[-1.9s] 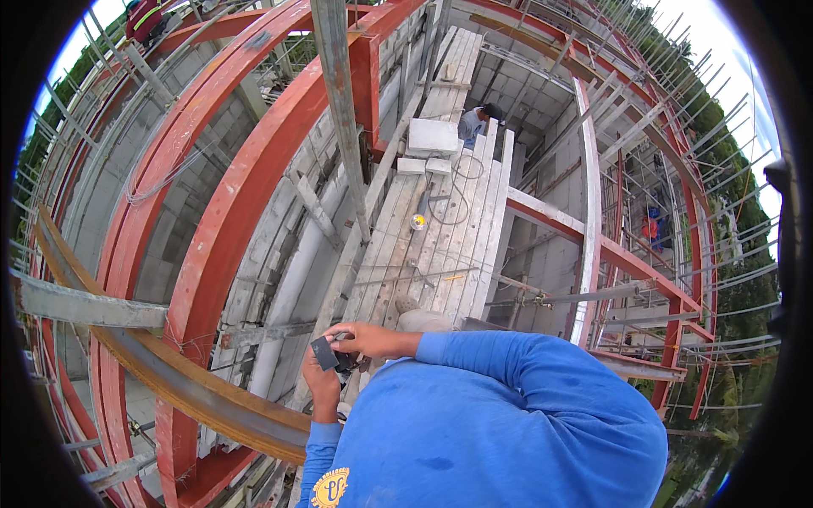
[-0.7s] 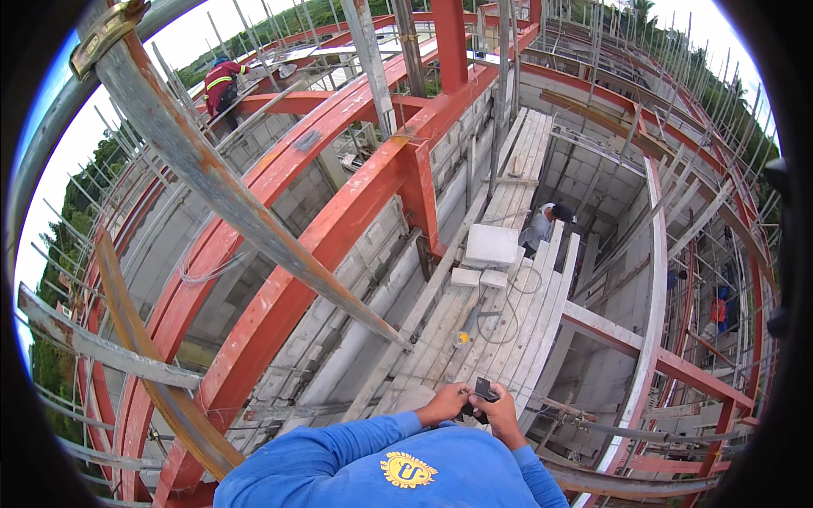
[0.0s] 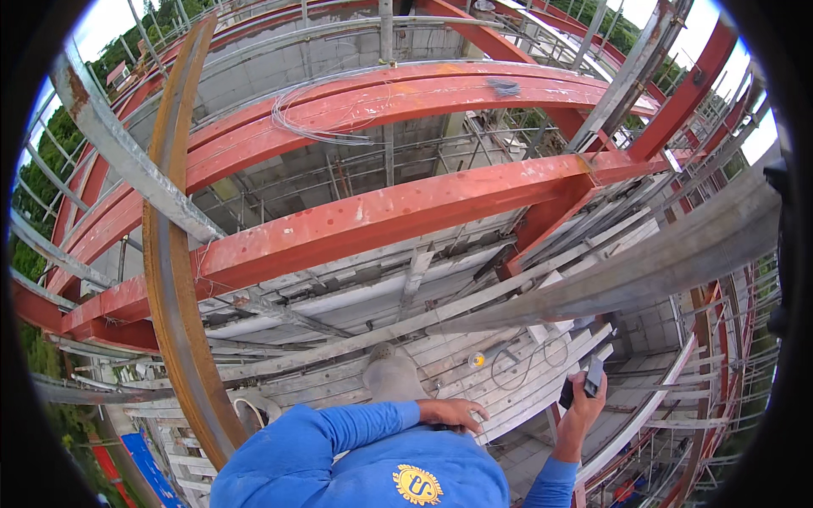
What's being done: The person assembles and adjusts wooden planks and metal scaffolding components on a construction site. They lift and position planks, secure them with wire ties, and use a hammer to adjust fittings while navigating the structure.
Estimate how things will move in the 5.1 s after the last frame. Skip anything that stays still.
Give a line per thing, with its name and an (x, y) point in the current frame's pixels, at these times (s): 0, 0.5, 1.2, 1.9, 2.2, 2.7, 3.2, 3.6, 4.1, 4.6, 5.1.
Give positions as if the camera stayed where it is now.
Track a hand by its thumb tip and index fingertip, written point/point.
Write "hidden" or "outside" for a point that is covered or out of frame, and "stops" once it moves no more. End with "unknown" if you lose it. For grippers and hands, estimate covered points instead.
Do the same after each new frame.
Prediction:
black metal angle bracket: (375, 345) (302, 246) (310, 226) (372, 223) (531, 238) (539, 257) (545, 273) (533, 252) (477, 251) (502, 278) (401, 279)
black metal angle bracket: (582, 384) (597, 301) (561, 287) (581, 317) (516, 434) (489, 473) (464, 501) (455, 491) (527, 458) (580, 429) (584, 405)
left hand: (485, 428)/(486, 420) (309, 239)/(313, 235) (310, 220)/(302, 210) (383, 222)/(374, 204) (543, 240)/(544, 214) (571, 268)/(576, 268) (553, 241)/(553, 239) (551, 228)/(552, 227) (481, 233)/(481, 224) (512, 283)/(508, 271) (410, 263)/(399, 258)
right hand: (578, 377)/(587, 368) (614, 285)/(616, 272) (576, 279)/(574, 275) (577, 305)/(586, 300) (506, 432)/(509, 430) outside (460, 493)/(459, 495) (449, 491)/(452, 492) (524, 455)/(528, 456) (572, 429)/(579, 425) (581, 406)/(583, 406)

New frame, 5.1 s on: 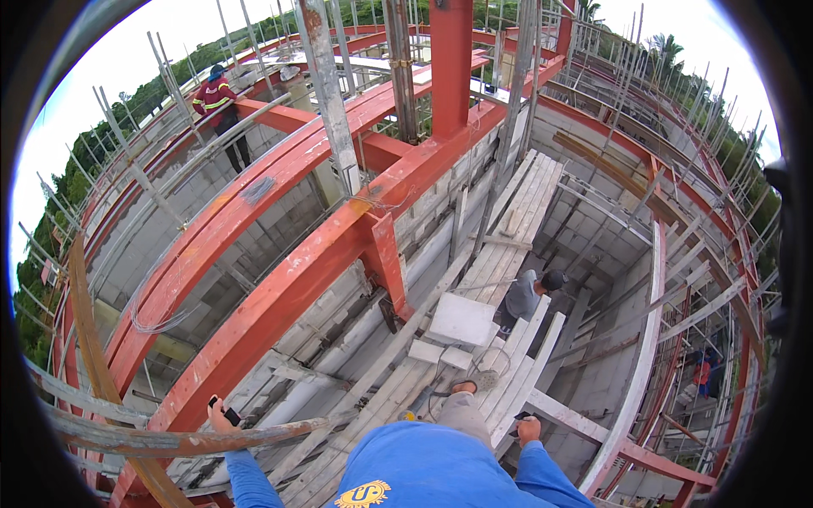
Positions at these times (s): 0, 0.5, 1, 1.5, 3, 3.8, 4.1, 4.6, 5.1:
black metal angle bracket: (226, 413) (390, 374) hidden hidden (527, 67) hidden hidden hidden (520, 96)
black metal angle bracket: (521, 419) (499, 360) hidden hidden (546, 120) (504, 86) (506, 86) (506, 87) (513, 78)
left hand: (222, 401)/(221, 397) (399, 364)/(400, 359) (533, 103)/(509, 86) (533, 63)/(520, 61) (517, 40)/(532, 54) (468, 111)/(470, 121) (505, 148)/(511, 154) (532, 165)/(536, 170) (526, 96)/(523, 101)
right hand: (517, 423)/(522, 420) (489, 366)/(491, 365) (536, 423)/(539, 425) (556, 396)/(551, 403) (538, 123)/(538, 123) (504, 94)/(502, 94) (505, 96)/(504, 96) (507, 97)/(505, 96) (513, 86)/(509, 85)

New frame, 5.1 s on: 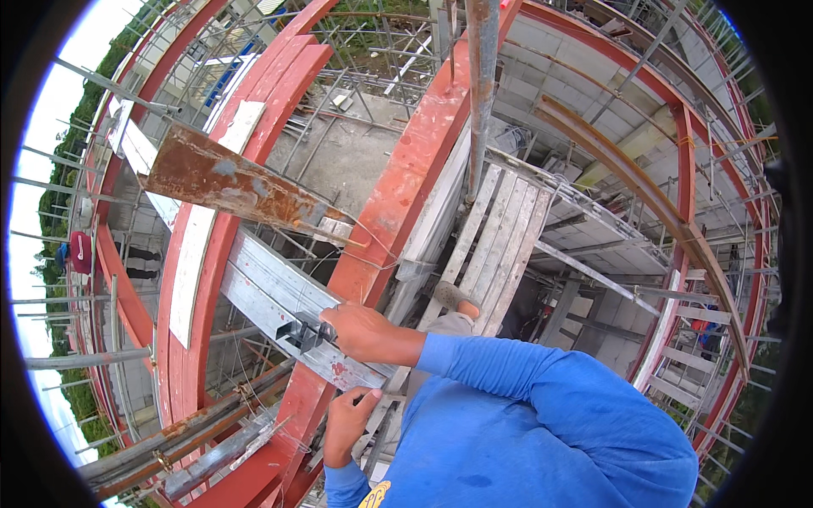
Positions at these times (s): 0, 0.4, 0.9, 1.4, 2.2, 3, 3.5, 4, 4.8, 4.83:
black metal angle bracket: (360, 399) (415, 283) (453, 222) hidden hidden (382, 132) (391, 133) (385, 125) (470, 272) (470, 273)
black metal angle bracket: (325, 330) (435, 242) (484, 191) (505, 147) (463, 110) (472, 112) (472, 112) hidden hidden hidden
left hand: (379, 392)/(374, 395) (439, 290)/(429, 274) (485, 229)/(475, 217) (409, 134)/(399, 122) (397, 127)/(382, 124) (388, 130)/(383, 135) (398, 128)/(390, 132) (411, 127)/(398, 124) (481, 279)/(475, 268) (480, 280)/(472, 267)
right hand: (341, 336)/(332, 321) (423, 253)/(422, 236) (475, 218)/(475, 210) (499, 156)/(499, 157) (458, 119)/(457, 118) (462, 124)/(471, 128) (474, 129)/(474, 140) (523, 46)/(490, 53) (469, 28)/(461, 9) (470, 28)/(461, 9)

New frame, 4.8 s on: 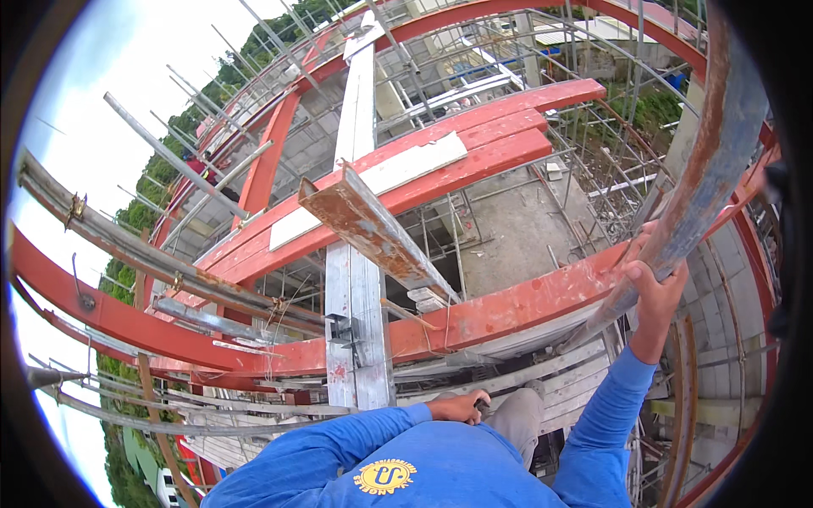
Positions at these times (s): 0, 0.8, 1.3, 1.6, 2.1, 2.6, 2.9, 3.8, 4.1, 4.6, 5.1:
black metal angle bracket: (481, 405) (457, 405) (444, 405) (465, 374) (483, 332) (472, 325) (470, 325) (478, 340) (478, 330) stops
left hand: (481, 417)/(489, 402) (470, 387)/(451, 372) (459, 399)/(464, 402) (482, 370)/(481, 370) (495, 327)/(493, 322) (484, 316)/(485, 315) (486, 316)/(490, 315) (491, 330)/(488, 332) (486, 321)/(490, 336) (493, 320)/(489, 337) (507, 332)/(502, 340)
right hand: (628, 263)/(646, 227) (670, 311)/(705, 275) (419, 278)/(413, 275) (429, 270)/(421, 308) (408, 281)/(427, 288) (408, 276)/(430, 273) (402, 252)/(426, 269) (405, 262)/(426, 280) (402, 273)/(425, 286) (405, 267)/(427, 282) (412, 275)/(431, 284)

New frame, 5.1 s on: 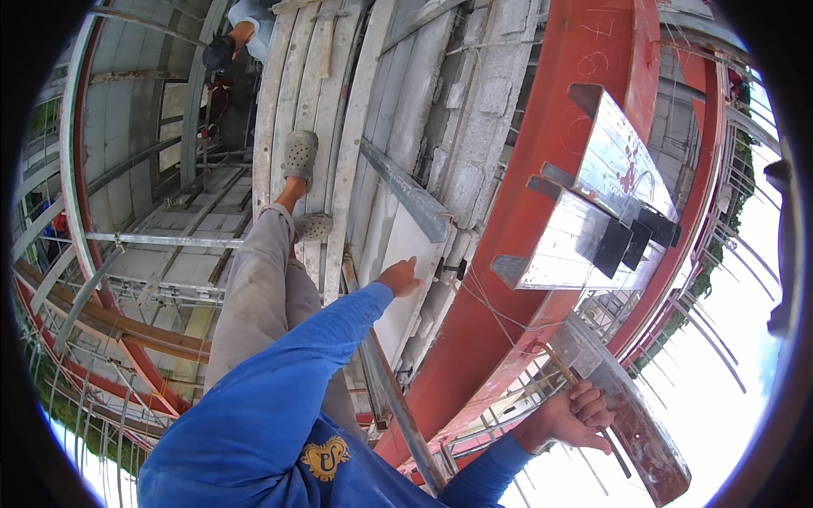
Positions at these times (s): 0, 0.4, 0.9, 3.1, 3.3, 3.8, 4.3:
wooden-handled claw hammer: (327, 41) (327, 41) (327, 41) (373, 112) (380, 129) (395, 225) (415, 310)
left hand: (424, 284)/(412, 257) (301, 222)/(298, 218) (296, 144)/(294, 143) (357, 116)/(352, 106) (361, 137)/(362, 128) (354, 240)/(374, 221) (433, 262)/(444, 262)
right hand: (609, 453)/(587, 420) (598, 445)/(578, 413) (604, 454)/(586, 419) (610, 443)/(601, 418) (621, 443)/(611, 417) (428, 310)/(430, 294) (396, 300)/(415, 301)

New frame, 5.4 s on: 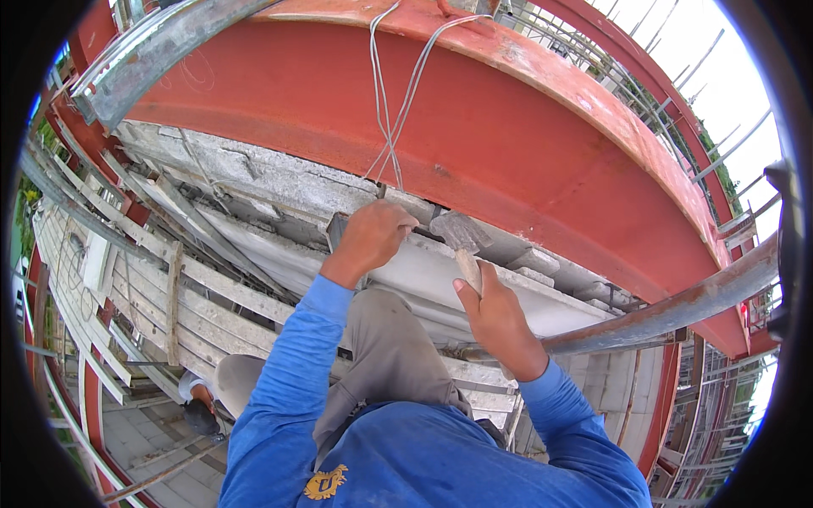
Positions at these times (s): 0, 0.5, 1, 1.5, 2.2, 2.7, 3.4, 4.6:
black metal angle bracket: (427, 226) (423, 227) (430, 226) (431, 227) (424, 229) (423, 228) (430, 230) (510, 34)
wooden-handled claw hammer: (467, 260) (459, 258) (482, 284) (446, 305) (465, 264) (460, 263) (471, 280) (176, 327)
left hand: (407, 226)/(412, 225) (408, 227)/(412, 220) (412, 225)/(404, 222) (413, 237)/(411, 228) (408, 248)/(407, 226) (401, 245)/(401, 225) (414, 248)/(413, 228) (211, 333)/(209, 336)
right hand: (459, 283)/(475, 269) (455, 277)/(468, 266) (470, 300)/(482, 289) (447, 318)/(459, 294) (465, 278)/(481, 257) (462, 280)/(477, 267) (446, 293)/(458, 282) (492, 25)/(519, 33)

